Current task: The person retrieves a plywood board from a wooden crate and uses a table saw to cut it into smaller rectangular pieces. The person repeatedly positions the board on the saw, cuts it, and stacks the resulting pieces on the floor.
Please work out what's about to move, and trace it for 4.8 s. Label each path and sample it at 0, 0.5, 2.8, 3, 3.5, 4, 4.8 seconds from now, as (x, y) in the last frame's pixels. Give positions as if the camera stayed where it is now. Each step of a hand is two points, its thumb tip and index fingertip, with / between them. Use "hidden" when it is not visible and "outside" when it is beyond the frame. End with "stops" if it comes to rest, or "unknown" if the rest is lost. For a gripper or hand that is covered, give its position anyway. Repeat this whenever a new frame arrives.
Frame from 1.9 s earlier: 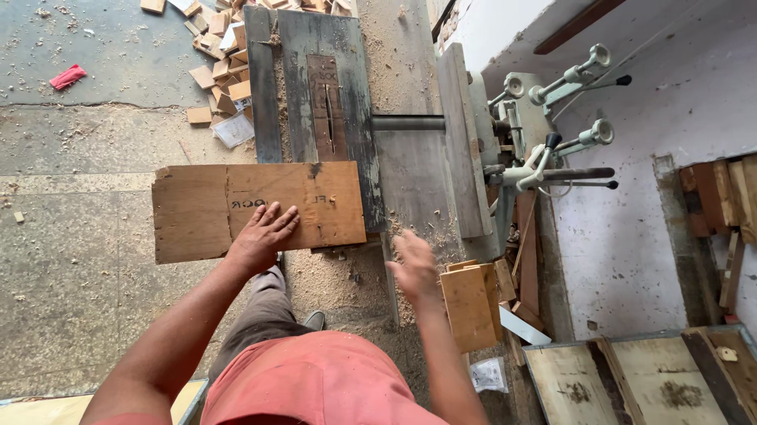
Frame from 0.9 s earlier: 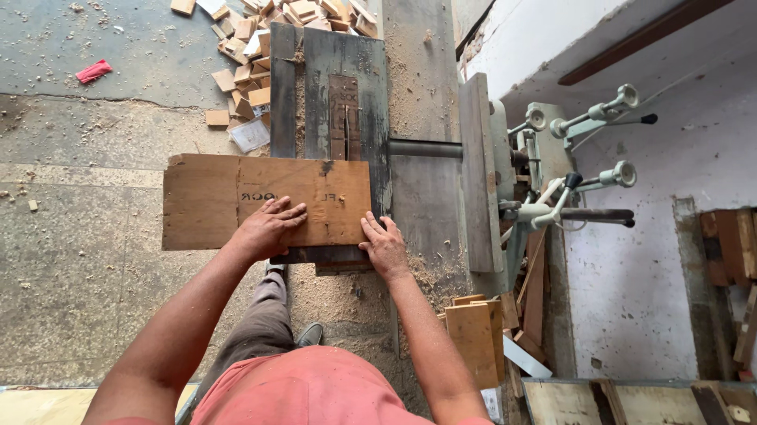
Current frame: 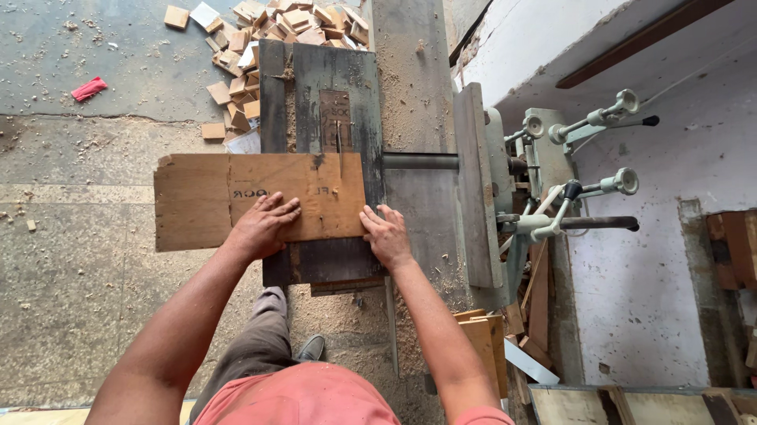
plywood board with black lettering: (260, 199) (258, 166) hidden (248, 91) (252, 93) (258, 101) (189, 137)
left hand: (281, 244)/(299, 207) (280, 209)/(299, 175) unknown
right hand: (365, 237)/(362, 212) (363, 206)/(360, 181) (478, 368)/(501, 348) (469, 278)/(484, 261) (274, 87)/(272, 79) (293, 108)/(280, 89) (342, 178)/(359, 143)

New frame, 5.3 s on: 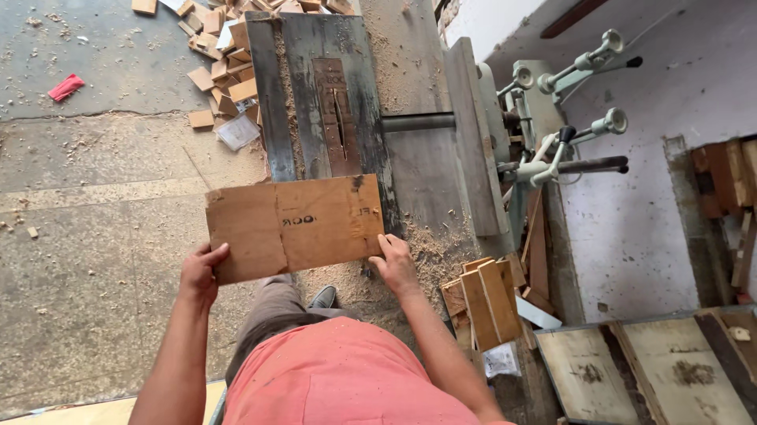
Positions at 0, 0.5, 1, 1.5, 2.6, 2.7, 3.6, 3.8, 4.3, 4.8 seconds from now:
plywood board with black lettering: (296, 227) (298, 198) (293, 175) (287, 145) (214, 127) (214, 124) (319, 206) (343, 261) (328, 250) (335, 225)
plywood strip with dark stain: hidden hidden hidden hidden (346, 58) (346, 59) (479, 268) (482, 274) (489, 275) (489, 275)
left hand: (228, 238)/(232, 234) (237, 205)/(232, 204) (237, 183)/(232, 182) (230, 152)/(225, 153) (157, 139)/(160, 137) (155, 139)/(157, 137) (268, 246)/(269, 241) (300, 293)/(303, 283) (258, 258)/(268, 249) (284, 263)/(259, 237)
right hand: (370, 258)/(381, 233) (372, 228)/(377, 203) (373, 203)/(374, 179) (368, 173)/(369, 151) (346, 60)/(360, 41) (335, 64)/(358, 36) (472, 282)/(492, 245) (467, 278)/(487, 246) (397, 245)/(392, 232) (389, 229)/(399, 214)

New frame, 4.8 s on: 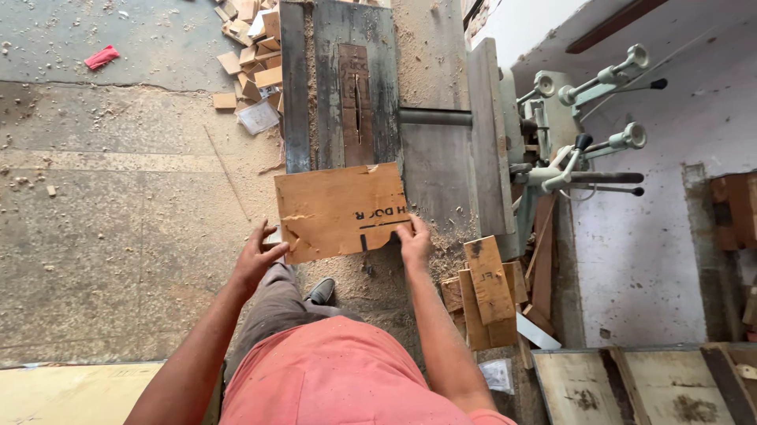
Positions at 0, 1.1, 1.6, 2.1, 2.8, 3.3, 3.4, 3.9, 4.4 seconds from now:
plywood board with black lettering: (343, 211) (336, 173) (335, 147) (334, 112) (283, 102) (254, 119) (250, 119) (282, 198) (342, 215)
plywood strip lettered H DO: hidden hidden hidden hidden (370, 56) (370, 58) (370, 55) (478, 181) (502, 283)
left hand: (289, 242)/(267, 215) (294, 181)/(282, 178) (294, 155)/(282, 154) (294, 119)/(282, 120) (256, 109)/(250, 108) (226, 130)/(220, 127) (221, 131)/(214, 129) (256, 221)/(246, 216) (323, 226)/(312, 224)
right hand: (396, 222)/(407, 209) (392, 215)/(391, 191) (391, 185)/(391, 165) (392, 153)/(389, 133) (382, 62)/(383, 52) (351, 50)/(381, 15) (351, 46)/(381, 12) (468, 184)/(494, 140) (488, 289)/(511, 257)

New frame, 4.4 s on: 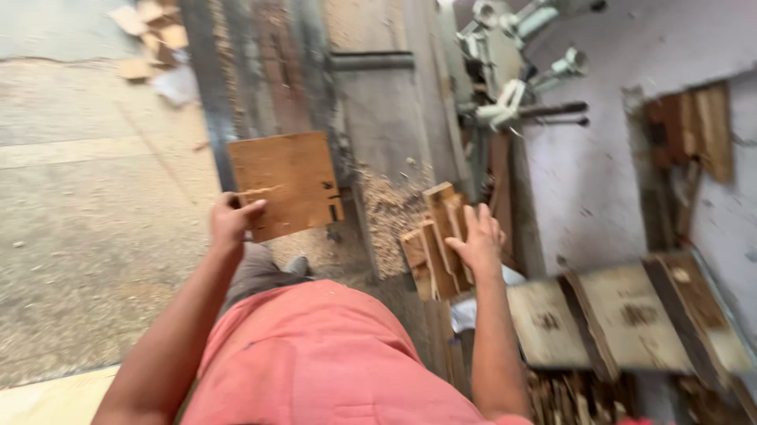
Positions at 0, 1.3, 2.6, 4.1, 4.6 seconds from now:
plywood board with black lettering: (285, 185) (297, 143) (276, 56) outside (212, 137)
plywood strip lettered R: hidden hidden hidden (312, 21) (419, 130)
left hand: (265, 200)/(252, 200) (273, 198)/(272, 164) (253, 113)/(249, 74) (162, 6)/outside (171, 144)/(167, 130)
right hand: (448, 241)/(468, 206) (330, 183)/(331, 158) (322, 100)/(314, 77) outside (434, 81)/(447, 76)

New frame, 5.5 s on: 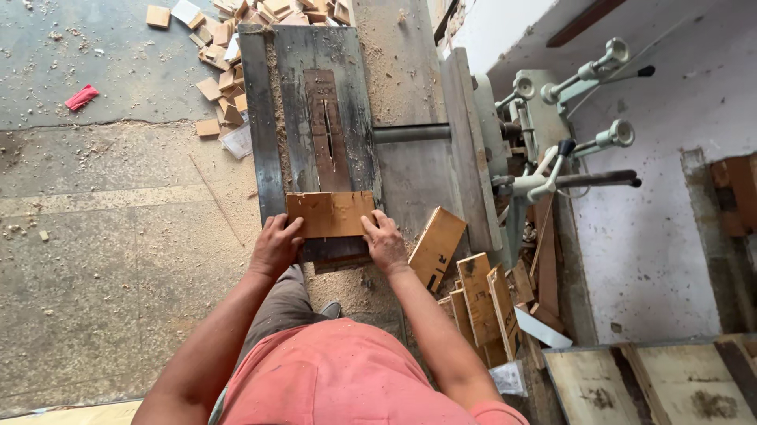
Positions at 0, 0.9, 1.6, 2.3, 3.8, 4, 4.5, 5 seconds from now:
plywood board with black lettering: (331, 215) (324, 151) (285, 24) hidden hidden hidden hidden hidden
plywood strip lettered R: (435, 249) (435, 249) (434, 252) (433, 255) (338, 201) (339, 186) (332, 159) (295, 90)
left hand: (303, 239)/(303, 214) (297, 173)/(296, 150) (281, 50)/(270, 12) (217, 310)/(205, 290) (308, 219)/(310, 200) (307, 204)/(308, 184) (304, 176)/(304, 158) (289, 104)/(288, 86)
right hand: (363, 236)/(362, 215) (357, 172)/(354, 155) (346, 47)/(337, 34) (438, 237)/(447, 204) (368, 218)/(364, 194) (367, 202)/(364, 180) (364, 174)/(360, 153) (353, 111)/(348, 89)

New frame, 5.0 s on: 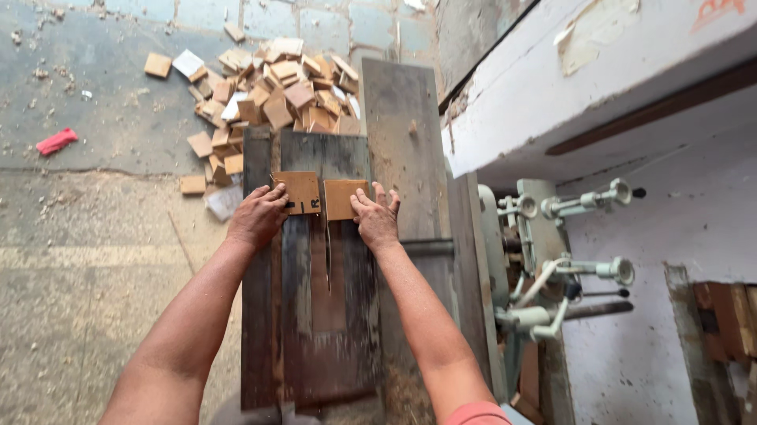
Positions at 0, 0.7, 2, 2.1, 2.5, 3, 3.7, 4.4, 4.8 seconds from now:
plywood strip lettered H DO: hidden hidden (409, 391) (346, 378) (322, 339) (324, 295) (297, 211) hidden hidden
left hand: (288, 211)/(290, 191) (161, 266)/(166, 251) outside outside (284, 383)/(285, 350) (288, 318)/(291, 296) (285, 228)/(287, 204) (169, 308)/(162, 286) outside/(233, 416)
right hand: (355, 217)/(352, 194) (456, 268)/(469, 245) outside/(446, 413) outside/(383, 381) (349, 371)/(353, 332) (353, 323)/(357, 295) (351, 241)/(352, 213) (479, 326)/(493, 307) outside

